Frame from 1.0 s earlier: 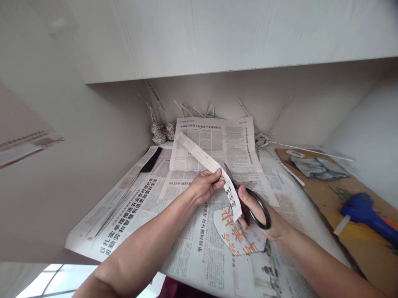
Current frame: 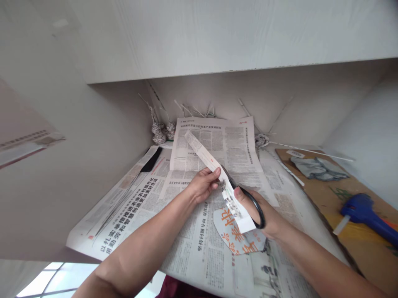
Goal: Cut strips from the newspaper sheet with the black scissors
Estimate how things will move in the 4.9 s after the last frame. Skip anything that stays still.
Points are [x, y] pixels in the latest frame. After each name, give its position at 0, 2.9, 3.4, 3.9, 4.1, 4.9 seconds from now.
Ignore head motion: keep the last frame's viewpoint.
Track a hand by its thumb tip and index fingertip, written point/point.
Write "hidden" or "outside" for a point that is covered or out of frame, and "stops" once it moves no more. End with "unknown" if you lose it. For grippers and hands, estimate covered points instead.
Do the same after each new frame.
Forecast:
long newspaper strip: [221, 175] [231, 203] [232, 210] [234, 214] [235, 216] [239, 222]

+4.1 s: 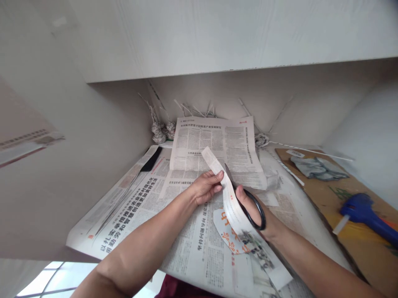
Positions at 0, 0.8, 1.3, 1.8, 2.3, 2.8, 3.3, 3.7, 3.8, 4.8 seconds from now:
black scissors: [241, 197] [240, 196] [240, 196] [238, 196] [240, 199] [238, 198] [238, 198] [236, 198] [239, 199] [248, 192]
long newspaper strip: [235, 215] [239, 222] [240, 225] [238, 227] [235, 224] [229, 221] [224, 225] [217, 230] [219, 229] [221, 228]
left hand: [227, 172]/[224, 174] [228, 175]/[225, 176] [223, 169]/[223, 171] [225, 172]/[223, 172] [226, 173]/[225, 175] [221, 166]/[222, 166] [227, 171]/[226, 172] [225, 169]/[225, 171] [228, 172]/[228, 174] [222, 167]/[224, 171]

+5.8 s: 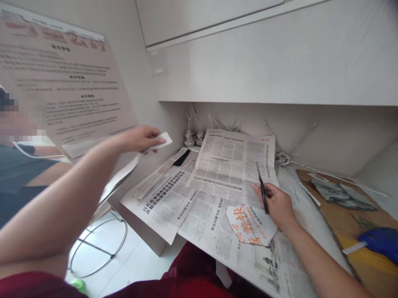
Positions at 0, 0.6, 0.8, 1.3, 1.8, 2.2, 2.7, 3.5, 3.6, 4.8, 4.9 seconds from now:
black scissors: [263, 190] [268, 187] [273, 184] [301, 202] [307, 212] [306, 215] [305, 215] stops
long newspaper strip: [126, 172] [164, 168] [149, 178] stops
white hexagonal card with orange characters: [250, 225] [250, 225] [250, 225] [250, 225] [250, 225] [250, 225] [250, 225] [250, 225] [250, 225] [247, 215] [245, 213]
left hand: [170, 144]/[166, 148] [191, 146]/[190, 141] [209, 174]/[211, 167] [220, 195]/[235, 190] [222, 193]/[233, 189] [223, 189]/[232, 184] [222, 186]/[229, 183] [223, 185]/[228, 183] [223, 185]/[228, 184] [222, 180]/[226, 179] [221, 179]/[225, 178]
right hand: [254, 186]/[258, 194] [259, 185]/[271, 197] [265, 184]/[277, 195] [301, 205]/[309, 203] [309, 218]/[318, 216] [308, 221]/[318, 218] unknown

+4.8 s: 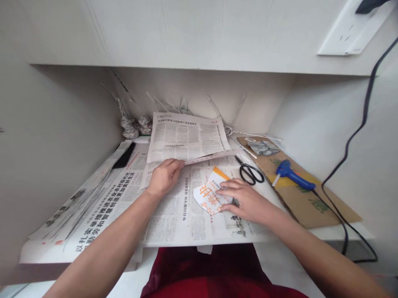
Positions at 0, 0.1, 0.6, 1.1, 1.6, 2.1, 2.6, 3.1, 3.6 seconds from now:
newspaper sheet: [188, 143] [188, 143] [188, 144] [191, 152] [202, 186] [203, 188] [202, 188] [204, 186] [204, 184]
white hexagonal card with orange characters: [213, 191] [211, 190] [200, 171] hidden hidden hidden hidden hidden hidden
left hand: [182, 166]/[185, 163] [181, 165]/[185, 163] [181, 166]/[185, 163] [182, 177]/[190, 175] [167, 214]/[180, 205] [149, 230]/[165, 216] [142, 239]/[169, 218] [154, 241]/[176, 218] [163, 239]/[176, 220]
right hand: [222, 207]/[217, 193] [221, 210]/[213, 193] [200, 185]/[202, 179] [223, 182]/[222, 182] [239, 215]/[231, 212] [247, 222]/[237, 213] [246, 223]/[235, 211] [244, 224]/[230, 213] [239, 226]/[232, 216]

